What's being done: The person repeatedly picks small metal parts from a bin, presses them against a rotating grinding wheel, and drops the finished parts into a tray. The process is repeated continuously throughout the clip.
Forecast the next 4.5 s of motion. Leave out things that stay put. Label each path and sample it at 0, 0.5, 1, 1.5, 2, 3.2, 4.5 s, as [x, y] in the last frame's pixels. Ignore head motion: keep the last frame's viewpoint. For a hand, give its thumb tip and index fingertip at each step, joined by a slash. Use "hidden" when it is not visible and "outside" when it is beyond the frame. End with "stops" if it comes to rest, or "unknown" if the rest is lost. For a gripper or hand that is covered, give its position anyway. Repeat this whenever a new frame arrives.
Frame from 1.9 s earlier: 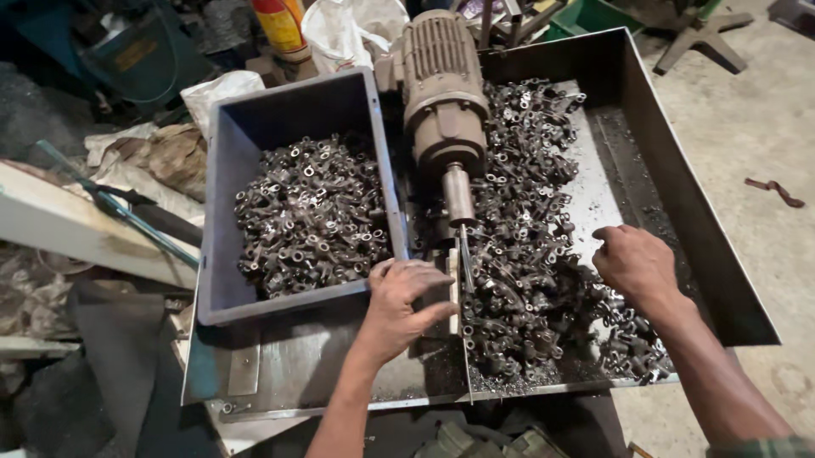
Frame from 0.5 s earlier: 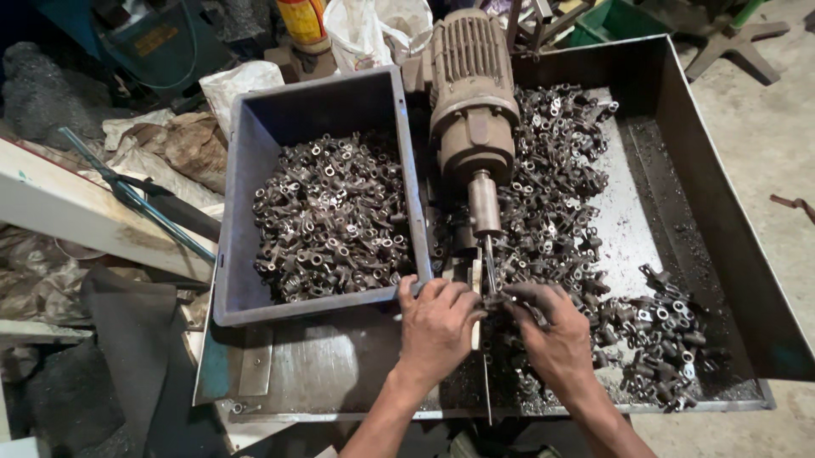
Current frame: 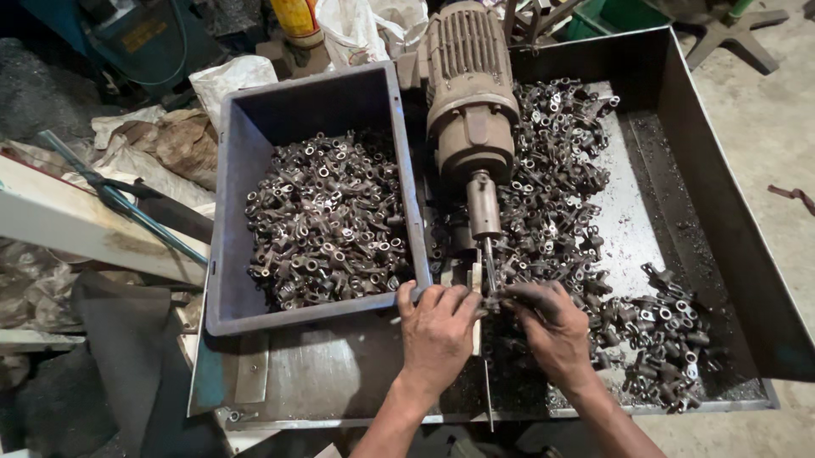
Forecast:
small metal rocker arm: [492, 303] [482, 287] [387, 257] hidden hidden hidden hidden
small metal rocker arm: hidden hidden hidden [642, 265] [485, 310] [479, 300] hidden
left hand: [475, 312]/[477, 294] [474, 299]/[473, 284] [402, 272]/[407, 264] [468, 305]/[460, 286] [476, 330]/[469, 305] [460, 309]/[458, 295] [482, 325]/[473, 301]
right hand: [513, 304]/[510, 287] [499, 287]/[501, 270] [594, 275]/[607, 258] [618, 264]/[632, 257] [506, 311]/[502, 299] [493, 301]/[493, 286] [522, 312]/[508, 300]

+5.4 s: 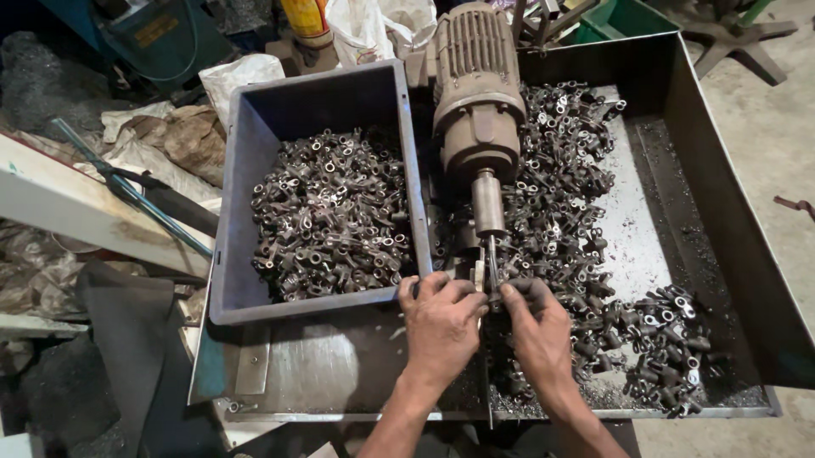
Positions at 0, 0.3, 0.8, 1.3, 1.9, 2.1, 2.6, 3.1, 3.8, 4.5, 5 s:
small metal rocker arm: [497, 298] [497, 292] [481, 291] [489, 334] hidden hidden hidden hidden hidden hidden hidden
small metal rocker arm: hidden hidden hidden hidden hidden [527, 335] [491, 301] [488, 287] [517, 389] [498, 381] [480, 364]
left hand: [482, 308]/[484, 299] [482, 303]/[486, 296] [469, 300]/[469, 292] [457, 324]/[458, 316] [472, 307]/[466, 291] [491, 333]/[481, 306] [476, 310]/[478, 301] [472, 300]/[476, 291] [501, 397]/[511, 396] [487, 386]/[506, 381] [468, 374]/[482, 372]
right hand: [510, 292]/[504, 294] [515, 282]/[506, 282] [499, 282]/[490, 282] [532, 366]/[524, 343] [629, 367]/[633, 346] [566, 333]/[552, 321] [509, 303]/[499, 293] [501, 280]/[493, 279] [668, 421]/[665, 383] [659, 411]/[659, 382] [650, 383]/[638, 364]

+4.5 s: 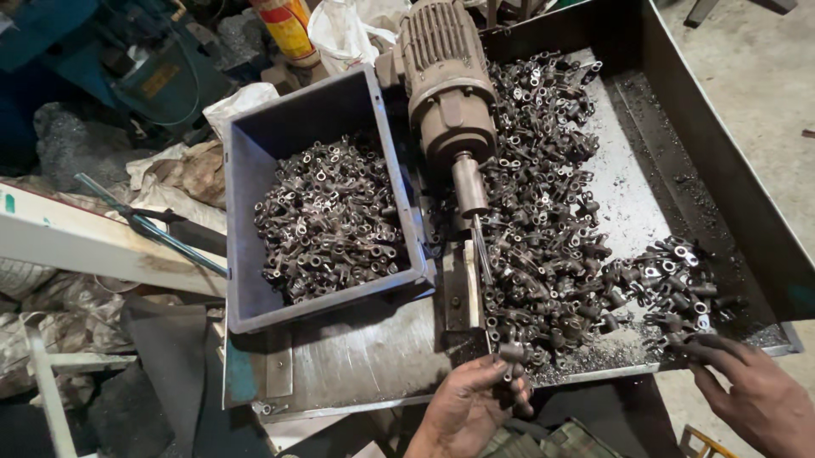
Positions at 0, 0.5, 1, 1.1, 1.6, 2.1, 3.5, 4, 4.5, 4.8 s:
small metal rocker arm: [512, 358] [493, 344] [484, 357] [478, 354] hidden hidden hidden hidden hidden hidden
small metal rocker arm: hidden [656, 348] [540, 338] [537, 341] [528, 340] [518, 338] [497, 288] [495, 279] [491, 270] [487, 261]
left hand: [501, 363]/[519, 357] [482, 355]/[497, 351] [474, 358]/[489, 359] [464, 352]/[479, 352] [439, 280]/[424, 255] [513, 366]/[501, 331] [485, 308]/[477, 286] [479, 288]/[482, 281] [471, 282]/[477, 271] [472, 275]/[471, 267]
right hand: [690, 368]/[685, 340] [675, 341]/[660, 324] [558, 349]/[545, 325] [550, 353]/[540, 325] [539, 352]/[535, 328] [536, 332]/[533, 336] [521, 294]/[512, 274] [515, 282]/[509, 259] [514, 273]/[506, 251] [503, 269]/[500, 248]

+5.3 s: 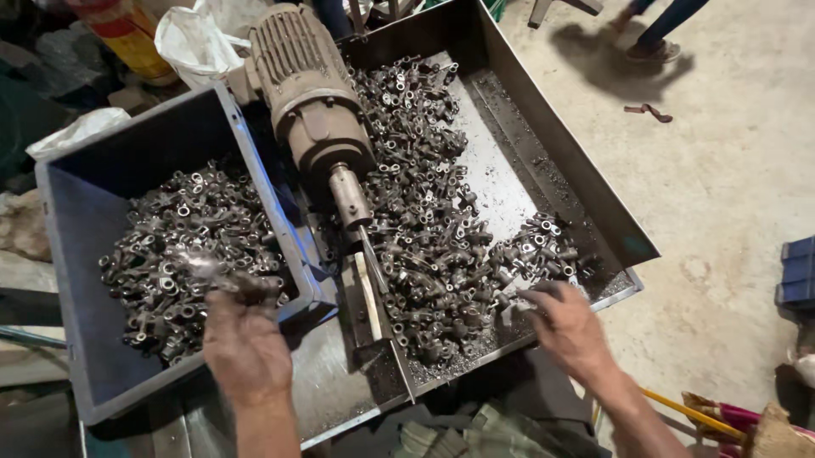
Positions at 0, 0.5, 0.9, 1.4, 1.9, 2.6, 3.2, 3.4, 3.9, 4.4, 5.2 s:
small metal rocker arm: hidden [480, 306] [415, 304] [406, 292] [400, 285] [389, 272] [384, 262] [382, 276] [213, 283] hidden hidden
small metal rocker arm: hidden hidden hidden hidden hidden hidden hidden hidden hidden [543, 271] [391, 304]
left hand: [248, 293]/[257, 280] [385, 311]/[366, 289] [380, 302]/[371, 290] [382, 303]/[374, 293] [391, 307]/[382, 293] [380, 288]/[375, 280] [371, 282]/[369, 271] [376, 290]/[369, 277] [200, 308]/[242, 291] [375, 303]/[363, 286] [375, 335]/[377, 321]
right hand: [526, 316]/[518, 293] [496, 302]/[494, 289] [433, 310]/[423, 289] [406, 322]/[407, 300] [419, 285]/[411, 270] [400, 261]/[396, 261] [394, 250]/[387, 253] [393, 257]/[387, 267] [539, 280]/[551, 265] [543, 277]/[541, 265] [391, 316]/[399, 273]

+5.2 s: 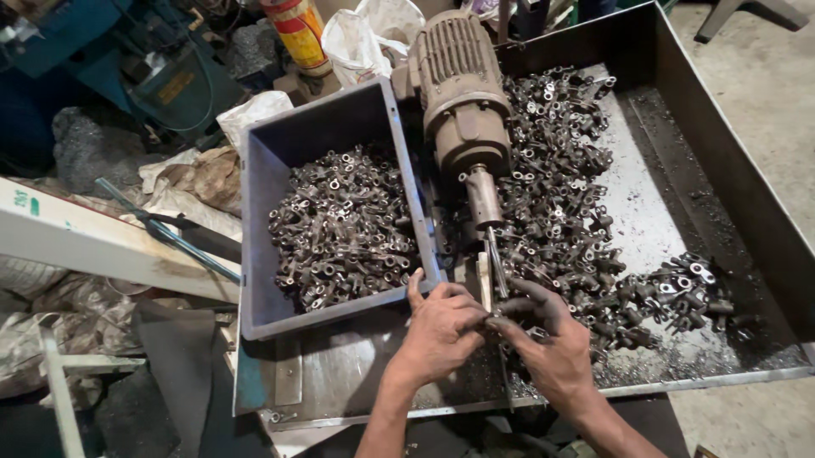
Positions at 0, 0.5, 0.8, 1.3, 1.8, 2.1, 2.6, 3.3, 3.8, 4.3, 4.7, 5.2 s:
small metal rocker arm: [502, 312] [472, 301] [467, 300] [464, 302] [468, 305] [469, 311] [468, 313] [501, 324] [506, 307] [505, 297] [507, 296] [507, 290]
left hand: [480, 338]/[484, 324] [475, 326]/[479, 315] [467, 328]/[473, 319] [458, 327]/[469, 317] [462, 330]/[463, 325] [462, 340]/[457, 332] [463, 342]/[457, 337] [482, 342]/[479, 332] [494, 314]/[494, 307] [488, 305]/[491, 295] [489, 306]/[493, 294] [486, 300]/[491, 287]
right hand: [501, 324]/[516, 283] [477, 327]/[479, 288] [471, 324]/[476, 289] [468, 323]/[472, 289] [469, 324]/[476, 292] [470, 328]/[477, 296] [470, 332]/[470, 291] [516, 334]/[514, 301] [527, 311]/[522, 291] [525, 303]/[519, 280] [536, 303]/[524, 279] [532, 297]/[521, 270]

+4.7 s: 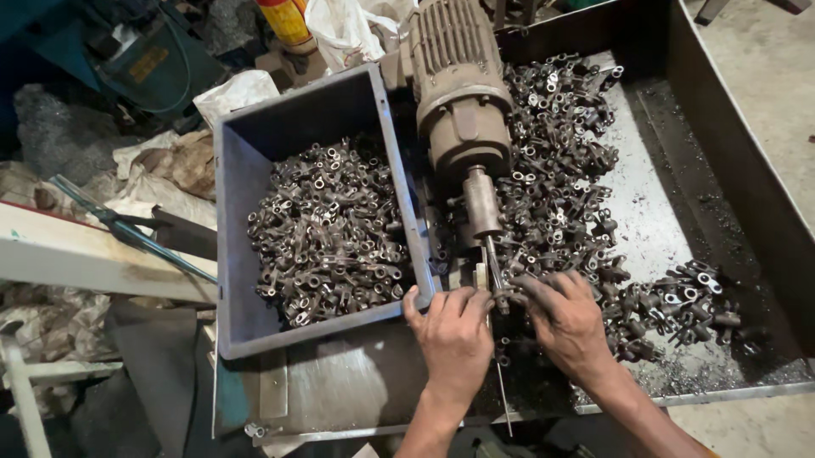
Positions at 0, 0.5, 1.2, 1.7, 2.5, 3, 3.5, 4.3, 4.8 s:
small metal rocker arm: hidden hidden hidden [586, 296] [505, 289] [504, 292] [504, 285] [443, 250] hidden
left hand: [483, 307]/[487, 295] [479, 300]/[485, 288] [468, 308]/[469, 302] [480, 294]/[471, 277] [489, 297]/[487, 290] [490, 301]/[490, 292] [486, 298]/[488, 287] [434, 273]/[433, 263] [503, 313]/[494, 294]
right hand: [531, 303]/[519, 278] [527, 295]/[516, 268] [538, 318]/[539, 298] [581, 297]/[601, 289] [522, 293]/[517, 268] [532, 296]/[522, 270] [531, 292]/[519, 263] [543, 338]/[546, 311] [537, 310]/[536, 291]

